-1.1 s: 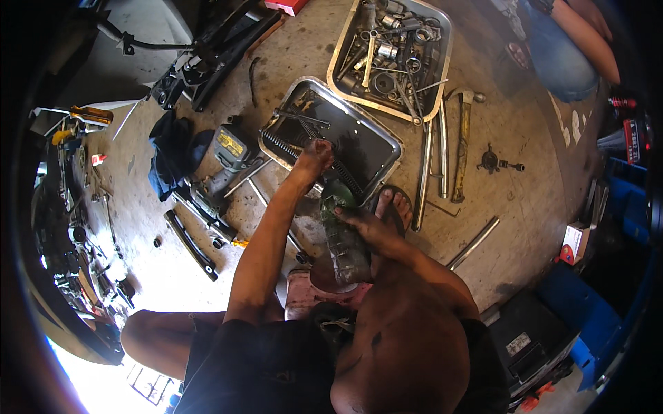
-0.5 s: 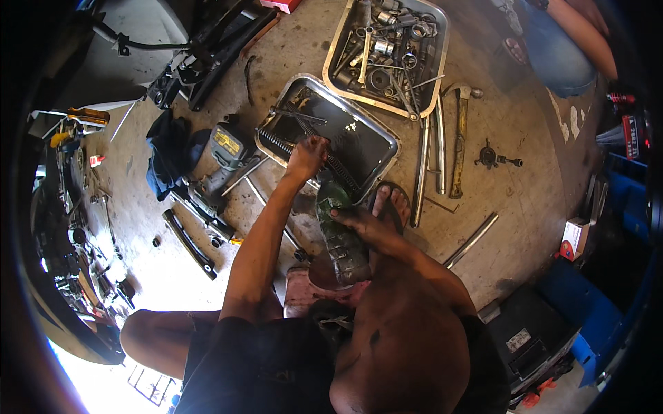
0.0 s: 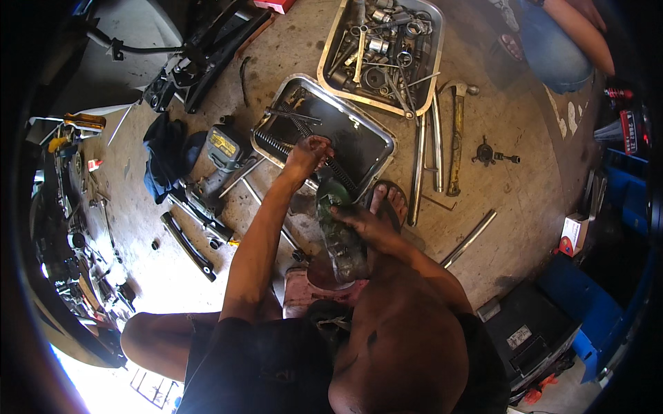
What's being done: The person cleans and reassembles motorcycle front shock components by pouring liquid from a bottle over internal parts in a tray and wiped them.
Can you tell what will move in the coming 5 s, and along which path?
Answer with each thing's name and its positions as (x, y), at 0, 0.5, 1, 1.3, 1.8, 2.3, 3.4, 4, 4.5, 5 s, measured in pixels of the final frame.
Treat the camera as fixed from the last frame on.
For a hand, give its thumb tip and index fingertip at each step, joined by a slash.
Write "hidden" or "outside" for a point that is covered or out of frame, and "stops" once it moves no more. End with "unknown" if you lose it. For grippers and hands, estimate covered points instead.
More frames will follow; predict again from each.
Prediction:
metal fork damper rod: (322, 160) (325, 158) (315, 149) (312, 150) (275, 120) (271, 103) hidden hidden hidden hidden
left hand: (328, 143)/(329, 144) (325, 137)/(330, 144) (321, 138)/(320, 131) (319, 141)/(320, 138) (284, 124)/(283, 116) (283, 104)/(279, 99) (220, 4)/(220, 1) outside (213, 8)/(213, 11) (216, 19)/(217, 12)
right hand: (336, 210)/(329, 211) (337, 209)/(331, 207) (343, 213)/(335, 207) (343, 215)/(340, 203) (339, 243)/(340, 216) (346, 242)/(345, 213) stops

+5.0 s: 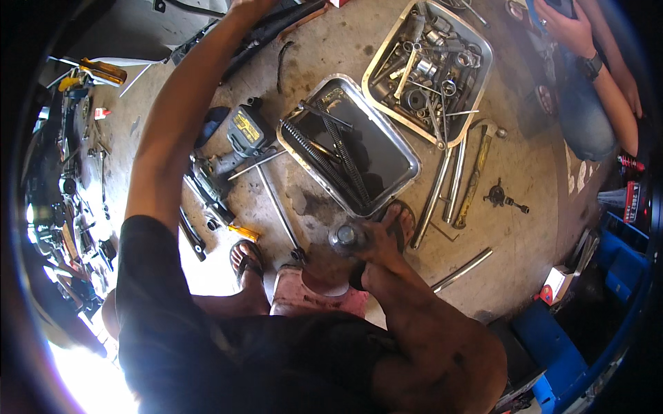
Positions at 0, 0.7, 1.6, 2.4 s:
clear plastic bottle of greenish liquid: (349, 239) (371, 242) (441, 247) (453, 224)
long dark coil spring: (349, 162) (347, 160) (376, 147) (360, 173)
left hand: outside (358, 181)/(369, 177) (373, 160)/(387, 132) (386, 173)/(383, 159)
right hand: (349, 251)/(357, 223) (358, 250)/(365, 225) (421, 262)/(437, 229) (470, 255)/(488, 219)

